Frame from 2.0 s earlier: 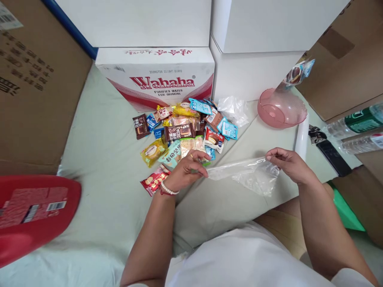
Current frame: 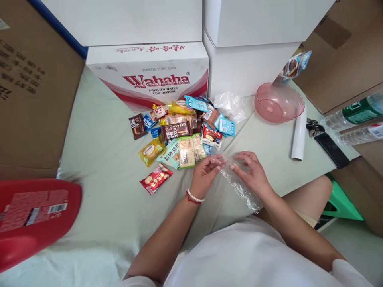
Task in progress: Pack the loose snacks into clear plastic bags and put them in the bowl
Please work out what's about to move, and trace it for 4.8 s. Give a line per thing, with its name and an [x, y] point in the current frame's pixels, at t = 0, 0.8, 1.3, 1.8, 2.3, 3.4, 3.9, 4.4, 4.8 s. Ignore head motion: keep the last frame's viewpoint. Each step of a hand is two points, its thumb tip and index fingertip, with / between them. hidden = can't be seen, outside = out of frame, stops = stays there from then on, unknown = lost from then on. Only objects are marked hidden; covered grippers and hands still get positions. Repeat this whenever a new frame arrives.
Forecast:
clear plastic wrap sheet: [238, 183] [249, 176] [246, 169] [253, 175] [245, 179] [261, 175] [252, 180] [240, 184] [240, 184]
green-edged cracker packets: [190, 150] [190, 150] [190, 150] [190, 150] [190, 150] [190, 150] [190, 150] [189, 151] [183, 154]
left hand: [224, 165]/[221, 165] [201, 165]/[205, 151] [209, 178]/[211, 163] [209, 202]/[213, 202] [213, 184]/[211, 170] [212, 190]/[217, 185] [223, 176]/[228, 177] [229, 186]/[229, 173] [229, 185]/[228, 173]
right hand: [232, 165]/[235, 158] [248, 149]/[249, 152] [255, 149]/[255, 151] [253, 145]/[257, 147] [256, 145]/[257, 147] [210, 209]/[201, 196] [228, 183]/[223, 186] [187, 158]/[202, 144] [193, 151]/[194, 150]

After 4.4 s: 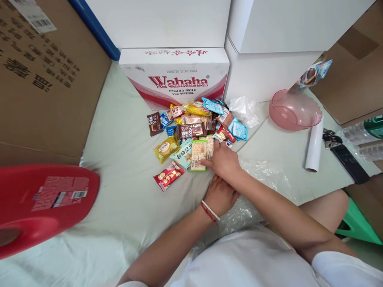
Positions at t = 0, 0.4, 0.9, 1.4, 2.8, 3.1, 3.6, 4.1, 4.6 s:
green-edged cracker packets: [202, 152] [196, 155] [191, 158] [198, 148] [278, 146] [288, 145] [283, 148] [238, 176] [247, 177]
left hand: [239, 190]/[239, 178] [239, 190]/[238, 178] [238, 189]/[237, 176] [237, 188]/[238, 174] [231, 179]/[230, 164] [231, 180]/[230, 164] [237, 184]/[231, 163] [223, 178]/[228, 159] [221, 181]/[230, 176]
right hand: [200, 159]/[214, 146] [205, 152]/[206, 151] [194, 159]/[196, 155] [202, 159]/[205, 153] [282, 155]/[280, 145] [292, 152]/[293, 137] [285, 156]/[288, 148] [249, 181]/[238, 170] [264, 196]/[254, 181]

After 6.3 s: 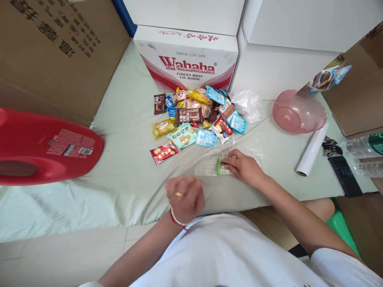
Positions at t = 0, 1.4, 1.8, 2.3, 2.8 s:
clear plastic wrap sheet: [224, 163] [231, 167] [248, 164] [246, 166] [227, 158]
green-edged cracker packets: [226, 165] [230, 167] [241, 164] [238, 165] [227, 158]
left hand: [200, 184]/[207, 180] [212, 167]/[207, 163] [234, 170]/[236, 172] [233, 177]/[242, 165] [229, 176]/[240, 166]
right hand: [225, 166]/[220, 162] [231, 182]/[226, 175] [232, 182]/[230, 183] [261, 162]/[263, 165] [233, 160]/[230, 162]

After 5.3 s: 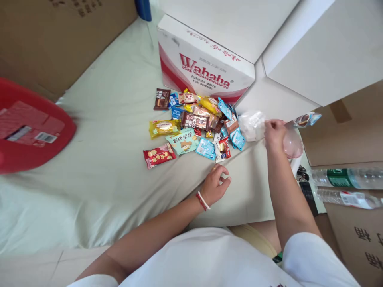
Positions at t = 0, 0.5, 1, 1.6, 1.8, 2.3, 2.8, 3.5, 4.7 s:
clear plastic wrap sheet: [225, 173] [224, 164] [234, 172] [239, 182] [253, 183] [224, 179] [225, 179] [235, 179] [234, 195]
left hand: [229, 178]/[228, 177] [231, 169]/[226, 171] [223, 165]/[218, 167] [229, 167]/[223, 170] [235, 173]/[229, 177] [223, 162]/[229, 161] [220, 159]/[227, 158] [216, 163]/[214, 171] [209, 189]/[208, 170]
right hand: [263, 117]/[263, 123] [225, 182]/[222, 182] [247, 172]/[247, 173] [256, 172]/[257, 173] [274, 159]/[274, 159] [225, 174]/[227, 171] [225, 173]/[223, 173] [251, 187]/[251, 188] [240, 169]/[239, 168]

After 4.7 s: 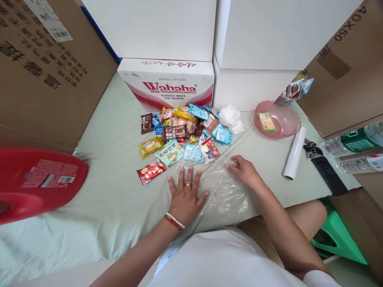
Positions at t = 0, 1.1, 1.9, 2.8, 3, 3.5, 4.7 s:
clear plastic wrap sheet: [224, 191] [213, 191] [213, 191] [213, 191] [213, 191] [213, 191] [212, 186]
red and white snack packet: [209, 149] [255, 124] [203, 179] stops
light blue snack packet: [194, 153] [194, 153] [194, 153] [193, 154] [194, 147] [221, 168] [214, 176]
left hand: [204, 191]/[200, 173] [199, 197]/[190, 176] [198, 201]/[189, 177] [189, 200]/[194, 184] [190, 198]/[195, 183] [191, 197]/[193, 181] [191, 224]/[197, 204]
right hand: [229, 164]/[231, 163] [245, 129]/[251, 122] [211, 191]/[203, 175] [193, 151]/[196, 147] [194, 144]/[198, 143] [216, 167]/[215, 168] [246, 202]/[242, 202]

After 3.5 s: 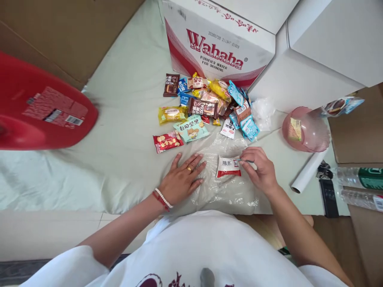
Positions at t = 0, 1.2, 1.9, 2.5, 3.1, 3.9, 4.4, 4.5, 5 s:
clear plastic wrap sheet: [227, 179] [226, 175] [227, 159] [222, 157] [228, 157] [226, 162] [229, 165] [230, 165] [241, 166]
red and white snack packet: [229, 167] [229, 167] [229, 167] [222, 172] hidden hidden [219, 173] [220, 173] hidden
light blue snack packet: [247, 163] [231, 167] [231, 167] [227, 162] [231, 165] [227, 164] [228, 164] [229, 164] [231, 162]
left hand: [203, 179]/[208, 165] [198, 204]/[207, 188] [199, 159]/[193, 166] [186, 160]/[183, 152] [218, 170]/[227, 164] [221, 171]/[228, 168] [203, 143]/[203, 142] [210, 148]/[206, 147] [230, 168]/[233, 164]
right hand: [243, 161]/[241, 161] [253, 200]/[249, 199] [251, 157]/[251, 159] [228, 167]/[221, 163] [238, 145]/[234, 139] [234, 171]/[225, 168] [232, 176]/[219, 171] [232, 176]/[219, 171] [230, 177]/[222, 176]

